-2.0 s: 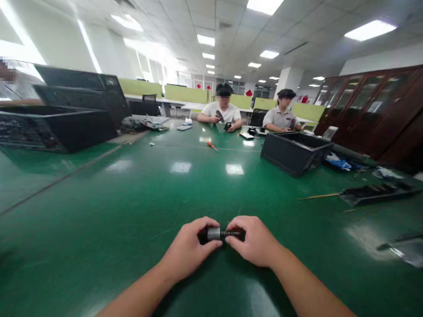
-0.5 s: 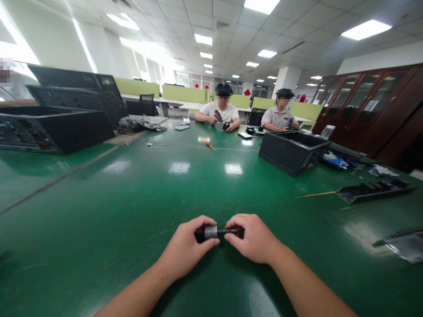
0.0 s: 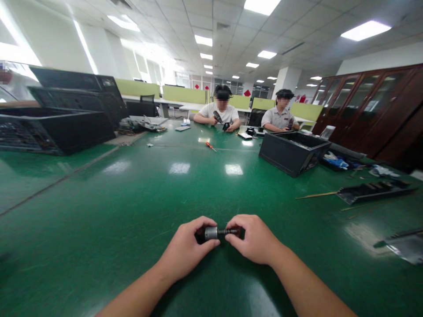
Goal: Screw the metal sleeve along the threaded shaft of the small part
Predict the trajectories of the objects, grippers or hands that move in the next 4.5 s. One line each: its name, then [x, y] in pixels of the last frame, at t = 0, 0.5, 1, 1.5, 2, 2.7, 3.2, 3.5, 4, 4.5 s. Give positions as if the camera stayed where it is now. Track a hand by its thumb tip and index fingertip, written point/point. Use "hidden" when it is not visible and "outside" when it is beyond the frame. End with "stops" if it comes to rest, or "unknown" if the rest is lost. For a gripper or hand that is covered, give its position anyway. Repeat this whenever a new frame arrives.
right hand: [229, 237]/[227, 234] [229, 238]/[227, 235] [230, 237]/[227, 234] [230, 237]/[228, 234] [230, 237]/[229, 235] [229, 239]/[228, 236] [230, 238]/[228, 236] [231, 237]/[230, 235] [234, 236]/[231, 233] [237, 234]/[235, 232]

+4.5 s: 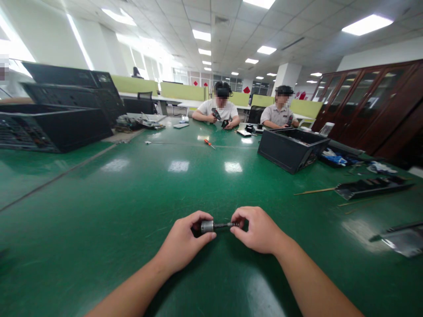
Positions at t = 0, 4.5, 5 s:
small metal cylinder part with black shaft: [210, 226] hidden [188, 215]
right hand: [234, 230]/[233, 227] [213, 262]/[208, 245] [230, 231]/[223, 209]

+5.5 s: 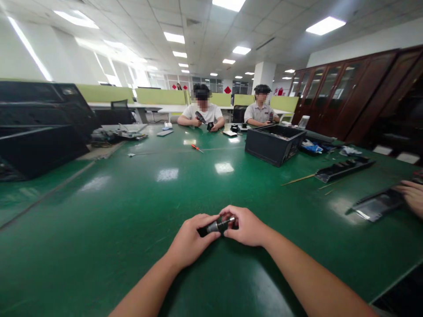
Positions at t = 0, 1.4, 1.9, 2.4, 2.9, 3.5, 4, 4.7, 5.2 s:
right hand: [227, 234]/[219, 218] [226, 230]/[224, 227] [226, 229]/[224, 227] [228, 231]/[226, 227] [228, 230]/[227, 227] [227, 229]/[227, 227] [228, 228]/[229, 227] stops

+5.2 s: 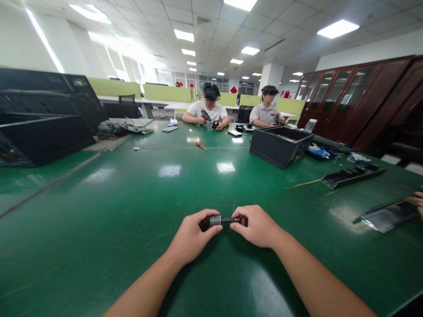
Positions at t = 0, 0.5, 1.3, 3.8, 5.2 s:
small metal cylinder part with black shaft: [217, 220] [216, 219] [217, 219] outside outside
small coiled metal sleeve: [236, 219] [237, 218] [238, 218] [213, 248] hidden
left hand: [220, 226]/[222, 217] [220, 225]/[221, 216] [220, 225]/[221, 216] [197, 270]/[196, 228] unknown
right hand: [233, 226]/[233, 225] [234, 225]/[234, 223] [236, 224]/[236, 223] [218, 253]/[206, 255] [214, 258]/[205, 245]

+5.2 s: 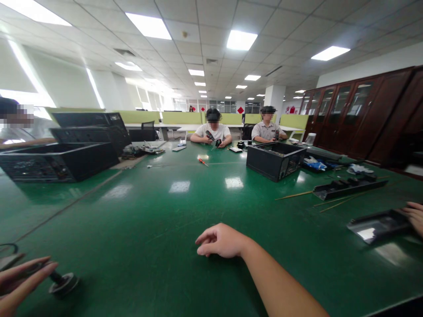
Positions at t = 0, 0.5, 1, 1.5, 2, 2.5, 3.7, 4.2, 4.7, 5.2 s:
small metal cylinder part with black shaft: [62, 283] [131, 257] [173, 242] [202, 231] stops
right hand: [198, 256]/[194, 246] [198, 259]/[194, 247] [211, 235]/[206, 225] [215, 241]/[211, 222] [214, 242]/[208, 231] [210, 239]/[208, 235] [212, 238]/[211, 237] [212, 239]/[212, 238] stops

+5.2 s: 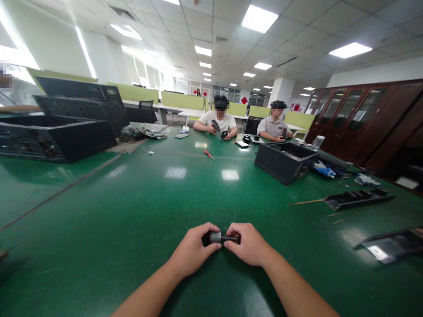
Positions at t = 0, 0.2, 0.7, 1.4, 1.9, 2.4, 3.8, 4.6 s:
small metal cylinder part with black shaft: [217, 237] [217, 237] [217, 238] [217, 237] [218, 238] [217, 237] [217, 235] [193, 212]
left hand: [218, 245]/[221, 235] [218, 245]/[221, 235] [219, 245]/[221, 235] [218, 246]/[221, 234] [218, 245]/[221, 235] [218, 245]/[222, 235] [219, 242]/[221, 234] [199, 214]/[195, 204]
right hand: [227, 244]/[229, 242] [227, 244]/[229, 243] [227, 244]/[229, 243] [227, 245]/[229, 244] [227, 245]/[230, 244] [227, 246]/[230, 244] [225, 244]/[232, 246] [237, 226]/[240, 237]

